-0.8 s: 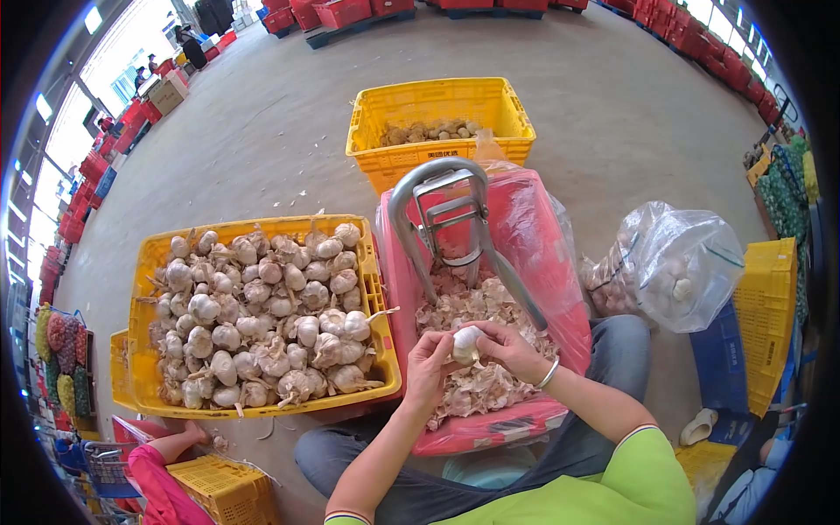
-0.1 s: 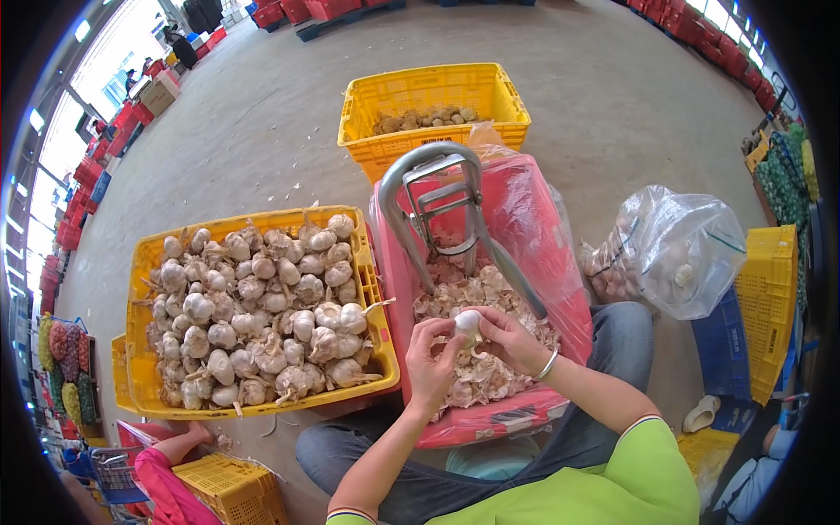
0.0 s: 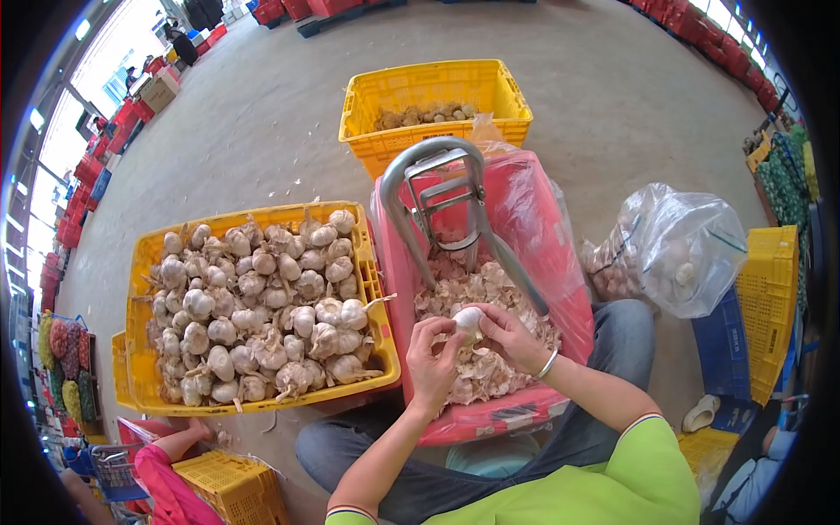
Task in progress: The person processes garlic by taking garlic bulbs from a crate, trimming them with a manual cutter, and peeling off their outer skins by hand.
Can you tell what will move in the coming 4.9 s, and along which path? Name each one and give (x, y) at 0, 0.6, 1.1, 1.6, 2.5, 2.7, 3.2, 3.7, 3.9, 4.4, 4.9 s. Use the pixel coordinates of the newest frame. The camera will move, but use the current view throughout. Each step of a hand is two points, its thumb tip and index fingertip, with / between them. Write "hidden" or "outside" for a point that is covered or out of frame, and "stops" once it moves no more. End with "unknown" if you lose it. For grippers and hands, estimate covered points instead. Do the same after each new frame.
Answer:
white garlic bulb: (469, 322) (483, 301) (470, 319) (472, 315) (471, 317) (470, 321) (479, 311) (477, 319) (486, 321) (470, 329) (459, 322)
left hand: (458, 333)/(452, 324) (483, 357)/(478, 350) (465, 326)/(462, 324) (463, 331)/(463, 328) (459, 331)/(464, 337) (458, 335)/(461, 339) (460, 329)/(463, 330) (459, 331)/(462, 331) (461, 336)/(460, 335) (463, 330)/(465, 313) (440, 324)/(449, 305)
right hand: (482, 319)/(466, 310) (498, 298)/(485, 293) (484, 318)/(474, 308) (486, 314)/(476, 305) (479, 331)/(480, 306) (477, 334)/(478, 309) (497, 307)/(482, 299) (496, 302)/(474, 308) (499, 303)/(475, 311) (479, 319)/(475, 323) (483, 319)/(483, 315)

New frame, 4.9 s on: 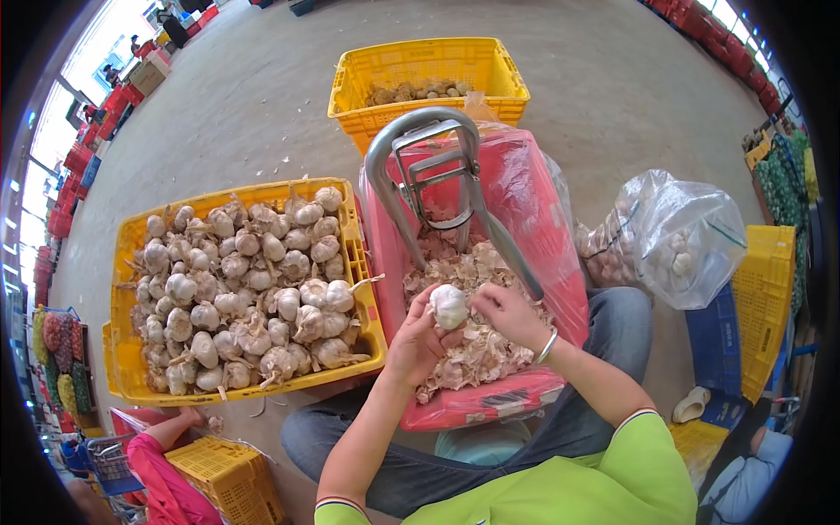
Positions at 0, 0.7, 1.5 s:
white garlic bulb: (449, 306) (460, 316) (466, 317)
left hand: (429, 307)/(439, 287) (436, 305)/(465, 310) (447, 313)/(463, 298)
right hand: (475, 303)/(474, 298) (462, 325)/(452, 300) (478, 292)/(460, 296)

